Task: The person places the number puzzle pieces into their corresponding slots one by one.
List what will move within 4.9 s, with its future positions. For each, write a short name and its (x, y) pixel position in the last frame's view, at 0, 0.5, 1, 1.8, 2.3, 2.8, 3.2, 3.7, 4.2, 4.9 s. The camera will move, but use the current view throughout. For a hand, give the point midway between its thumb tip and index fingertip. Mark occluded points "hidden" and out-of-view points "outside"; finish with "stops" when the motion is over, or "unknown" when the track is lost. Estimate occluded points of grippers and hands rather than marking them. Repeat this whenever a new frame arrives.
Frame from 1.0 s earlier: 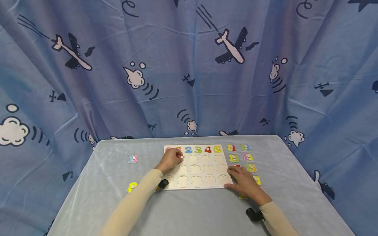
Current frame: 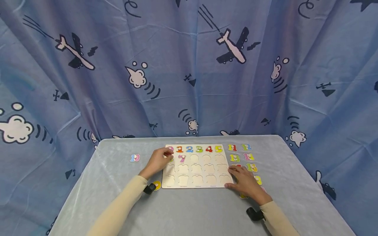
yellow number 8 puzzle piece: (134, 185) (134, 185) (135, 186) (155, 170) (179, 160) (190, 157) (194, 158) stops
left hand: (180, 155) (154, 169) (141, 182) (161, 169) (184, 160) (196, 156) (199, 157) (201, 158) (200, 156) (173, 165)

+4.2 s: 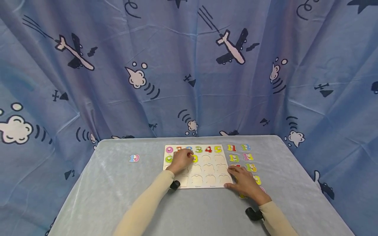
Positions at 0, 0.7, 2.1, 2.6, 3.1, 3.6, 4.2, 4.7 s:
orange-yellow number 9 puzzle piece: (156, 186) (156, 186) (171, 165) (195, 155) (207, 158) stops
left hand: (200, 156) (173, 166) (178, 166) (201, 155) (212, 157) (214, 159) (214, 159) (200, 154)

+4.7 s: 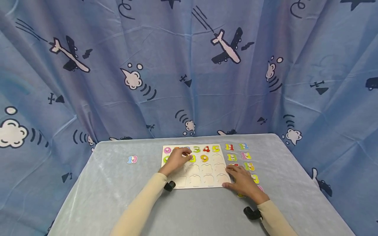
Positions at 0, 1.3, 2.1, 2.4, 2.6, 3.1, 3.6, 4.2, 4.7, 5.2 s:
blue and pink number 10 puzzle piece: (132, 159) (133, 159) (143, 153) (167, 150) (185, 150) (209, 154) (217, 158) stops
left hand: (198, 154) (139, 157) (151, 152) (174, 149) (191, 151) (216, 154) (224, 157) stops

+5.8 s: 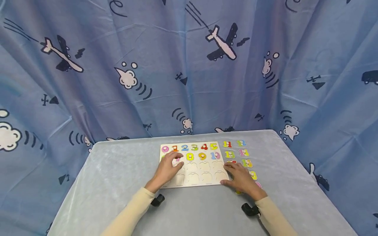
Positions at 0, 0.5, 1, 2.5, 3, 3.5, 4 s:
yellow and red number 11 puzzle piece: (227, 144) (227, 144) (227, 144) (190, 157) (169, 167) (165, 168) (165, 168)
left hand: (190, 159) (168, 175) (167, 178) unknown
right hand: (229, 174) (228, 174) (234, 148) (196, 156) (176, 166) (172, 167) (187, 155)

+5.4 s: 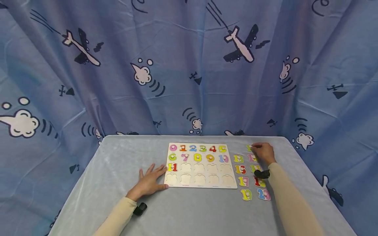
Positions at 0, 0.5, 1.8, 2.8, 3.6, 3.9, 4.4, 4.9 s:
green and blue number 12 puzzle piece: (251, 148) (241, 144) (186, 168) stops
yellow and green number 13 puzzle piece: (239, 159) (239, 159) (239, 159) hidden (238, 158) (239, 158) (227, 155) (207, 163)
right hand: (258, 147) (248, 143) (192, 167) (232, 153) (247, 158) (246, 157) (234, 156) (214, 164)

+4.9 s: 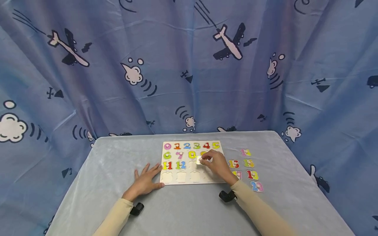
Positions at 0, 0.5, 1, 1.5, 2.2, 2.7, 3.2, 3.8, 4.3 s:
yellow and green number 13 puzzle piece: (201, 160) (194, 165) stops
pink and yellow number 14 puzzle piece: (246, 153) (246, 153) (246, 153) (246, 153) (246, 153) (246, 153) (242, 150) (213, 163) (207, 164)
right hand: (207, 160) (200, 165) (200, 164) (212, 157) (250, 147) (253, 151) (250, 150) (221, 162) (214, 164)

